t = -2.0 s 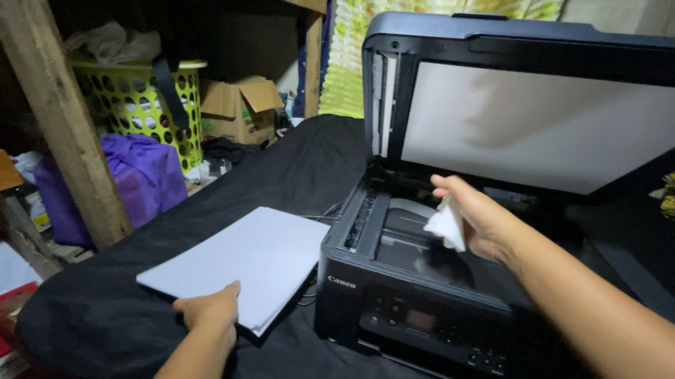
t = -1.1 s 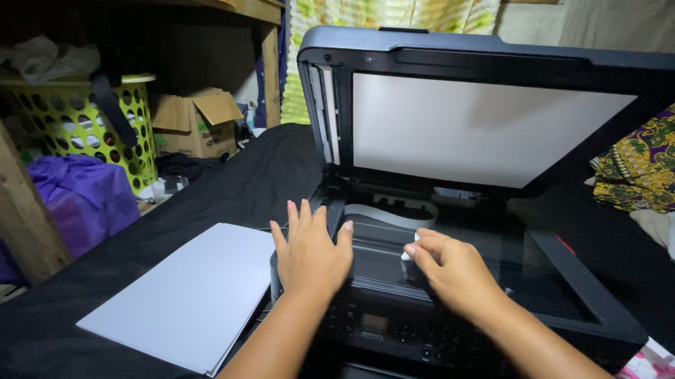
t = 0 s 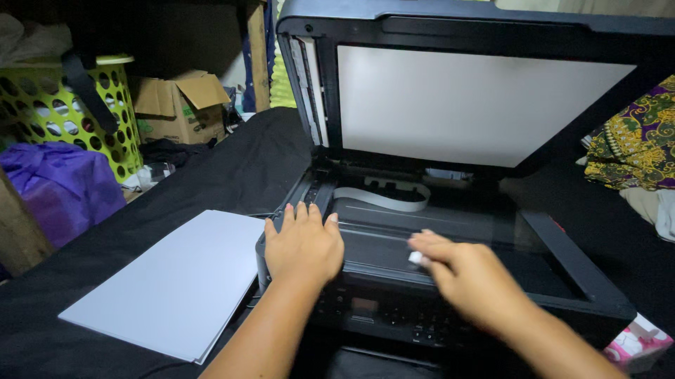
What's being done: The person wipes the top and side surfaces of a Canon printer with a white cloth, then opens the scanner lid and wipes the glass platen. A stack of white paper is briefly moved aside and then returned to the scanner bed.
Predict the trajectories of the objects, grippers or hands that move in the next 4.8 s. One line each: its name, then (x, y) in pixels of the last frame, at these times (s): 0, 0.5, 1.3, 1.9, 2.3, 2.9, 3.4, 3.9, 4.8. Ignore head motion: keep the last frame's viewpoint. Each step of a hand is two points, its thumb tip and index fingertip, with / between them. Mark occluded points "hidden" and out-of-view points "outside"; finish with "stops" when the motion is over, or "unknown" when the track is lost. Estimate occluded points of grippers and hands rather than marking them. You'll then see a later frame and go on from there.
white wiping cloth: (418, 258) (423, 246) (450, 245) (444, 239) (437, 219) (457, 212) (526, 221) (521, 255) (519, 249)
left hand: (331, 216)/(308, 205) (332, 217)/(309, 206) (334, 218)/(308, 205) (334, 220)/(308, 206) (403, 215)/(389, 205) (437, 209)/(429, 210) (454, 226)/(442, 219) (487, 251)/(467, 225) (432, 218)/(413, 206)
right hand: (427, 262)/(414, 243) (436, 248)/(422, 230) (446, 252)/(449, 245) (443, 245)/(445, 241) (455, 206)/(443, 205) (495, 200)/(472, 204) (529, 223)/(537, 216) (534, 264)/(517, 242) (530, 253)/(524, 214)

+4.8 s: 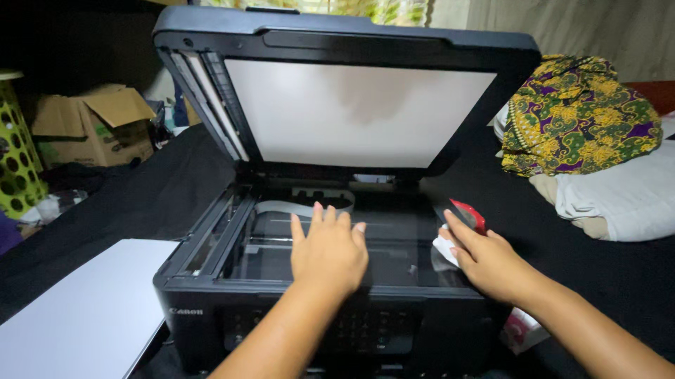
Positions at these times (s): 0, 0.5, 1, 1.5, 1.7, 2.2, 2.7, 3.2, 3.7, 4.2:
white wiping cloth: (446, 247) (458, 272) (452, 270) (399, 271) (467, 271) (430, 265) (417, 245) (428, 260) (407, 226) (478, 255)
left hand: (360, 226)/(344, 216) (362, 243)/(342, 229) (374, 245)/(354, 251) (373, 255)/(357, 246) (372, 256)/(354, 244) (370, 252)/(351, 244) (377, 261)/(352, 246) (376, 260)/(352, 246) (375, 262)/(352, 246) (369, 263)/(349, 244)
right hand: (455, 251)/(447, 214) (466, 274)/(464, 246) (445, 288)/(448, 276) (406, 304)/(401, 282) (476, 297)/(466, 283) (428, 291)/(426, 272) (412, 267)/(410, 247) (428, 287)/(422, 263) (402, 245)/(404, 226) (475, 282)/(472, 254)

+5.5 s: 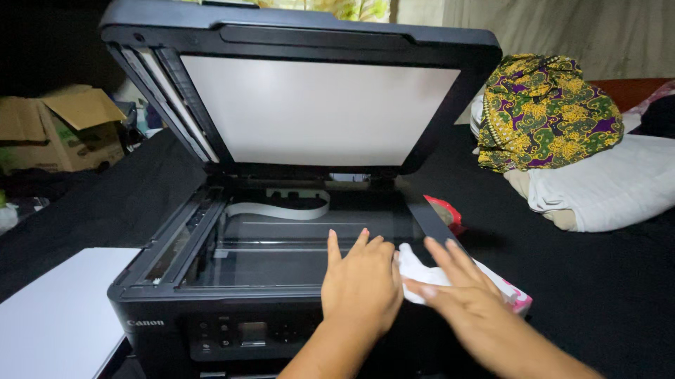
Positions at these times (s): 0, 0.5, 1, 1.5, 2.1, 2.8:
white wiping cloth: (419, 276) (458, 274) (437, 227) (446, 256) (442, 244) (420, 204)
right hand: (432, 292)/(405, 281) (478, 283)/(448, 276) (456, 241)/(437, 231) (478, 263)/(444, 262) (467, 243)/(441, 250) (434, 202)/(418, 207)

